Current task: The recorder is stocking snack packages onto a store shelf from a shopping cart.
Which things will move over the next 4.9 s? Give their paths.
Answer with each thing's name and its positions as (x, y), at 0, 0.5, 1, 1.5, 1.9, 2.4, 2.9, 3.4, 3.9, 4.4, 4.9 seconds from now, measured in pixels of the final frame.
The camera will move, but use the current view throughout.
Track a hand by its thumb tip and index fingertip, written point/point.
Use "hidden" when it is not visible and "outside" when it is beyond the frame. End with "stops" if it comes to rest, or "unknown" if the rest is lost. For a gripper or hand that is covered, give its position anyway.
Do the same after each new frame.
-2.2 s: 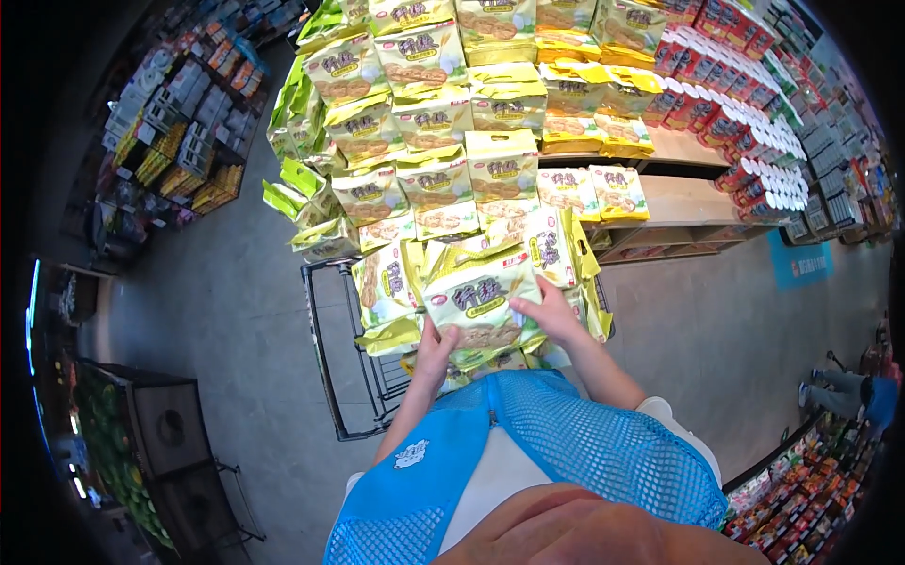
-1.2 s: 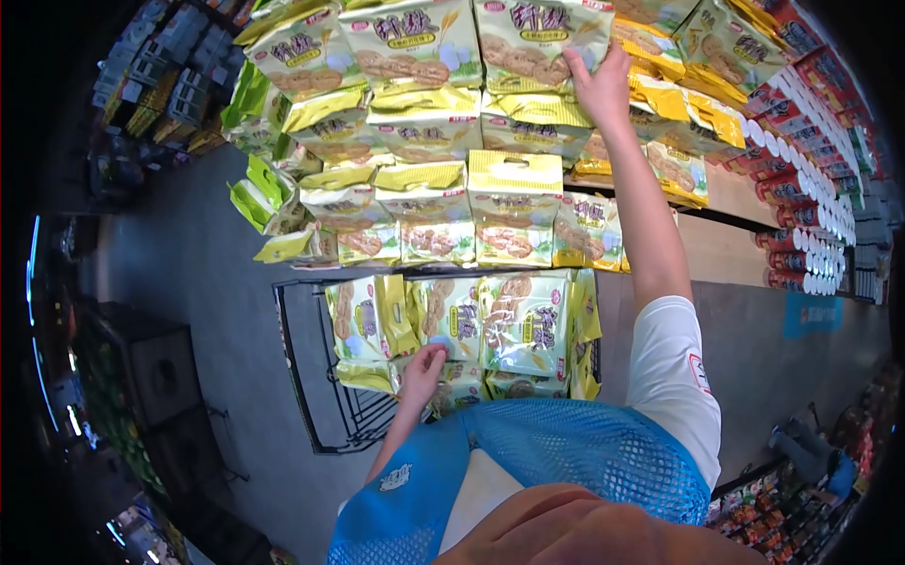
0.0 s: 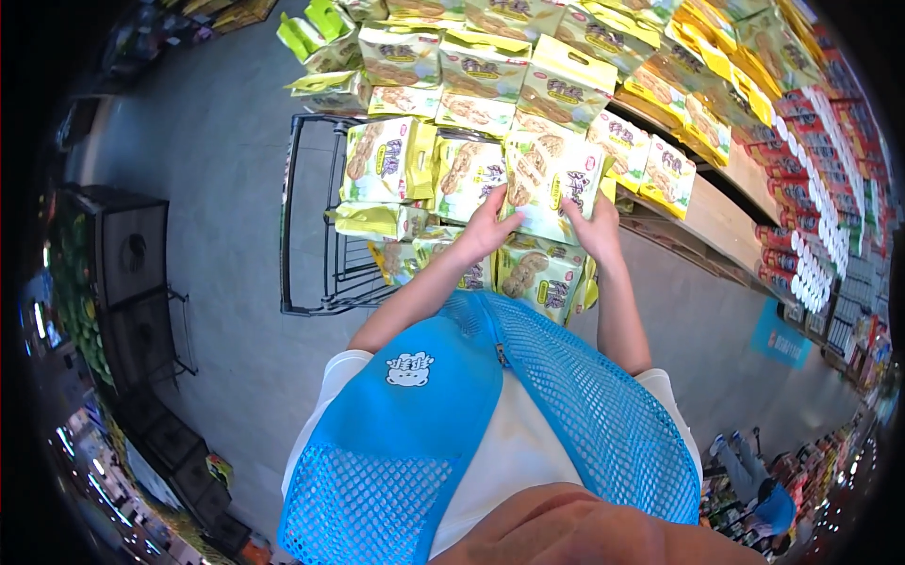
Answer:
green-yellow biscuit package: (552, 181) (462, 152) (390, 91) stops
green-yellow biscuit package: (385, 160) (385, 160) (385, 160) (385, 160) (385, 158) (409, 130) (470, 167) (490, 166) (488, 90) (477, 87) (477, 87)
left hand: (524, 214)/(512, 184) (459, 206)/(451, 185) (426, 242)/(422, 225) (411, 231)/(414, 224) (409, 196)/(394, 190) (396, 154)/(389, 160) (467, 182)/(468, 196) (458, 162)/(443, 140) (465, 127)/(448, 101) (448, 190)/(446, 177) (396, 243)/(386, 196)
right hand: (560, 205)/(579, 189) (513, 153)/(528, 112) (427, 102)/(414, 79) (471, 113)/(470, 85) (594, 192)/(604, 181) (531, 206)/(537, 194) (474, 218)/(517, 174) (525, 187)/(547, 156) (516, 126)/(528, 117) (515, 147)/(532, 134) (497, 216)/(501, 205)

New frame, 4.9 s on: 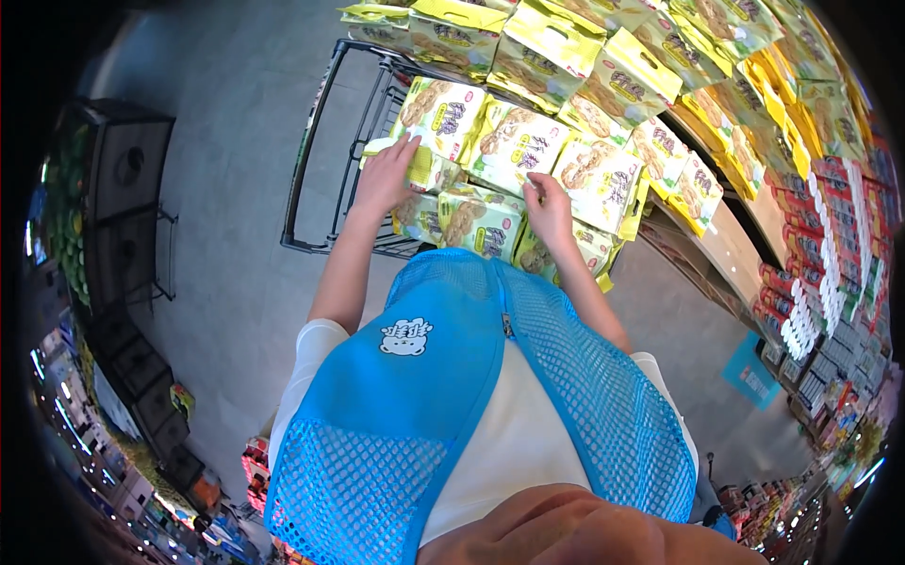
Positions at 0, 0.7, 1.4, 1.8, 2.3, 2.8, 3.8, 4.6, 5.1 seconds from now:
green-yellow biscuit package: (414, 165) (443, 134) (606, 176) (643, 124) (633, 108) (637, 102) (626, 98) stops
green-yellow biscuit package: (566, 254) (566, 254) (566, 254) (566, 254) (566, 254) (566, 254) (572, 252) (548, 252) (485, 208)
left hand: (416, 189)/(416, 139) (409, 143)/(400, 105) (550, 165)/(555, 111) (578, 130)/(561, 96) (587, 125)/(574, 81) (553, 152)/(560, 131) (499, 203)/(501, 182) (528, 241)/(535, 183) (461, 201)/(464, 162)
right hand: (527, 184)/(532, 174) (529, 196)/(536, 182) (573, 200)/(598, 174) (630, 167)/(653, 155) (619, 142)/(637, 141) (617, 143)/(642, 141) (598, 236)/(609, 234) (578, 232)/(579, 222) (560, 213)/(577, 186)

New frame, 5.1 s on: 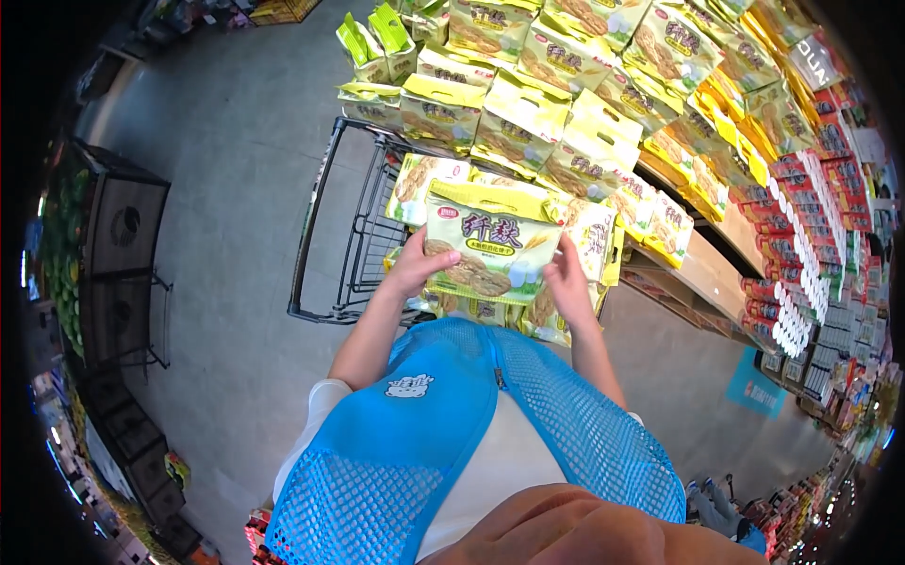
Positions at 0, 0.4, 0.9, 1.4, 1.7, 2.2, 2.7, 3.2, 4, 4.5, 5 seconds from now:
green-yellow biscuit package: (491, 247) (476, 145) (477, 26) (471, 56) (473, 47) (476, 30) stops
green-yellow biscuit package: (421, 186) (421, 186) (421, 186) (421, 186) (421, 186) (421, 187) (426, 177) (496, 177) (554, 117) (552, 61) (542, 72)
left hand: (458, 256)/(457, 223) (444, 168)/(437, 158) (452, 42)/(434, 39) (440, 66)/(422, 59) (411, 174)/(404, 169) (429, 199)/(438, 205) (424, 181)/(435, 189) (487, 217)/(503, 216) (515, 135)/(492, 96) (510, 83)/(494, 65) (505, 79)/(494, 73)
right hand: (546, 257)/(557, 233) (503, 201)/(518, 178) (491, 67)/(511, 62) (504, 91)/(529, 87) (557, 199)/(563, 192) (520, 252)/(524, 245) (509, 252)/(512, 246) (490, 219)/(526, 196) (573, 155)/(584, 116) (565, 100)/(591, 96) (554, 105)/(571, 106)

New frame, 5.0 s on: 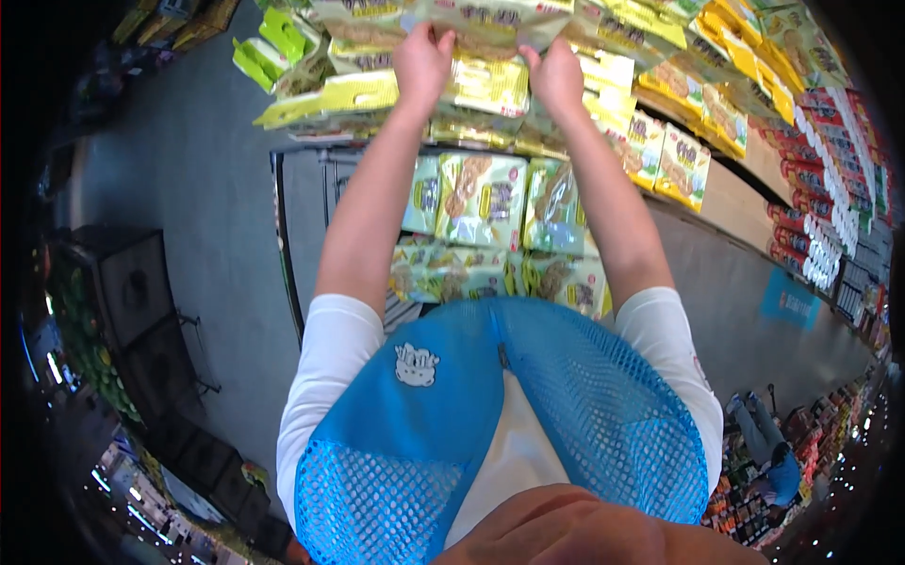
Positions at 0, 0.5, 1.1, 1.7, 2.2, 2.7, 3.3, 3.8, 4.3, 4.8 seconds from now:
green-yellow biscuit package: (481, 199) (482, 177) (465, 193) (516, 217) (610, 220) (657, 72) (625, 41) (619, 57) stops
green-yellow biscuit package: (470, 275) (470, 275) (470, 275) (470, 275) (470, 275) (470, 275) (470, 275) (470, 275) (466, 260) (473, 243)
left hand: (449, 31)/(434, 27) (443, 180)/(428, 177) (436, 177)/(421, 182) (482, 229)/(449, 179) (523, 190)/(511, 144) (571, 76)/(547, 38) (525, 115)/(519, 92) (446, 244)/(428, 224) (452, 241)/(424, 211) (438, 209)/(434, 195)
right hand: (520, 47)/(543, 42) (522, 208)/(529, 200) (500, 200)/(506, 185) (525, 209)/(539, 185) (590, 211)/(616, 189) (640, 79)/(658, 65) (615, 63)/(644, 62) (543, 222)/(556, 205) (487, 264)/(500, 248) (514, 213)/(517, 215)

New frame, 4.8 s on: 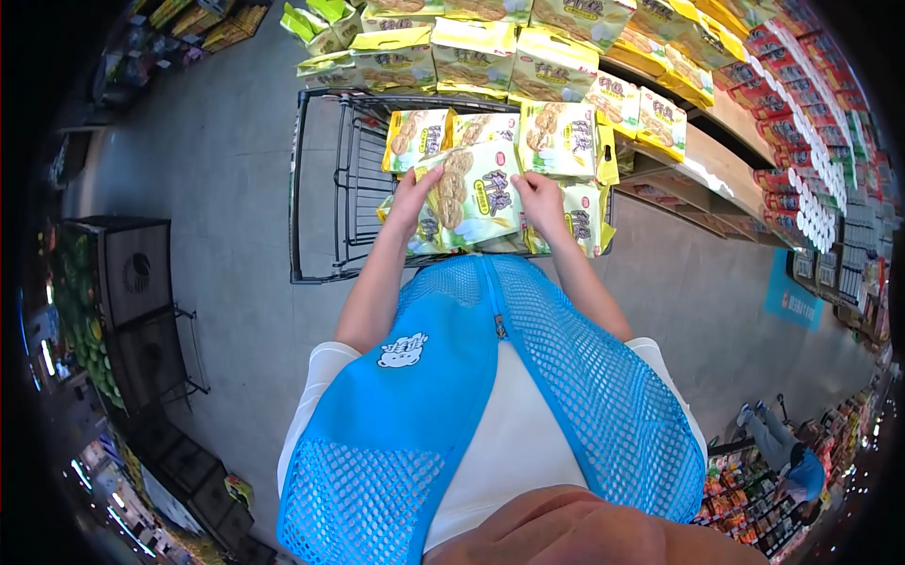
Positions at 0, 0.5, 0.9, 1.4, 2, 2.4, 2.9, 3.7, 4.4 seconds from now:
green-yellow biscuit package: (474, 194) (466, 200) (461, 168) (485, 149) (400, 20) (378, 18) stops
left hand: (442, 173)/(440, 167) (433, 194)/(436, 183) (416, 180)/(431, 170) (408, 81)/(406, 78) (391, 85)/(389, 80) (386, 53)/(371, 35) (373, 85)/(364, 70) (439, 244)/(438, 205) (438, 236)/(432, 204)
right hand: (513, 180)/(517, 186) (527, 179)/(533, 175) (489, 192)/(506, 173) (526, 184)/(540, 172) (470, 55)/(497, 32) (440, 39)/(462, 43) (521, 138)/(523, 136) (513, 222)/(518, 222) (591, 166)/(611, 168)

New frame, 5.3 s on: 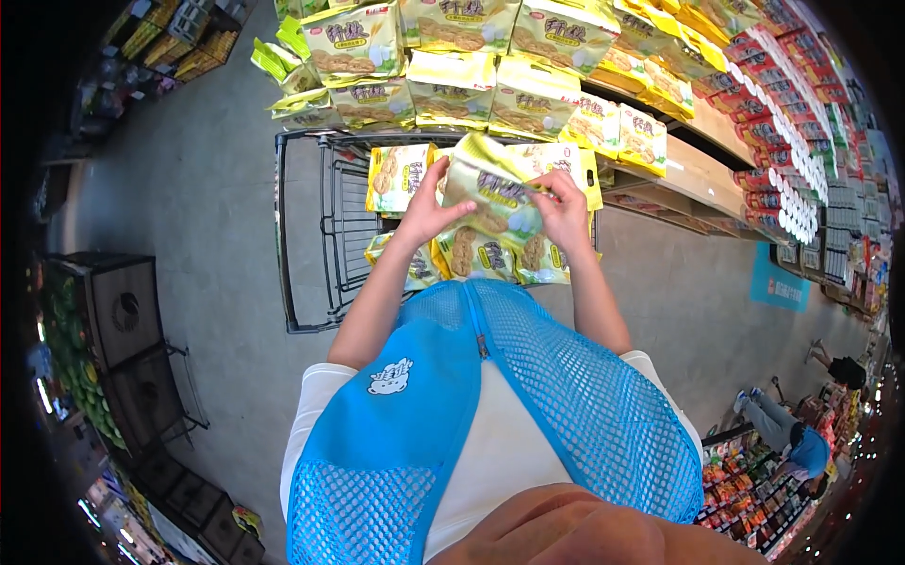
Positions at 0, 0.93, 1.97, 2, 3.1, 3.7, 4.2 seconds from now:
green-yellow biscuit package: (492, 191) (469, 193) (474, 33) stops
green-yellow biscuit package: (546, 258) (546, 258) (546, 258) (546, 258) (557, 239) (543, 205) (601, 79)
left hand: (472, 205)/(447, 164) (442, 175)/(423, 169) (444, 147)/(432, 127) (444, 163)/(434, 147) (465, 248)/(457, 220) (508, 213)/(485, 187) (556, 111)/(517, 74)
right hand: (531, 194)/(534, 188) (494, 200)/(502, 186) (532, 119)/(544, 110) (545, 135)/(553, 128) (571, 232)/(578, 236) (574, 210)/(609, 193) (598, 119)/(613, 110)

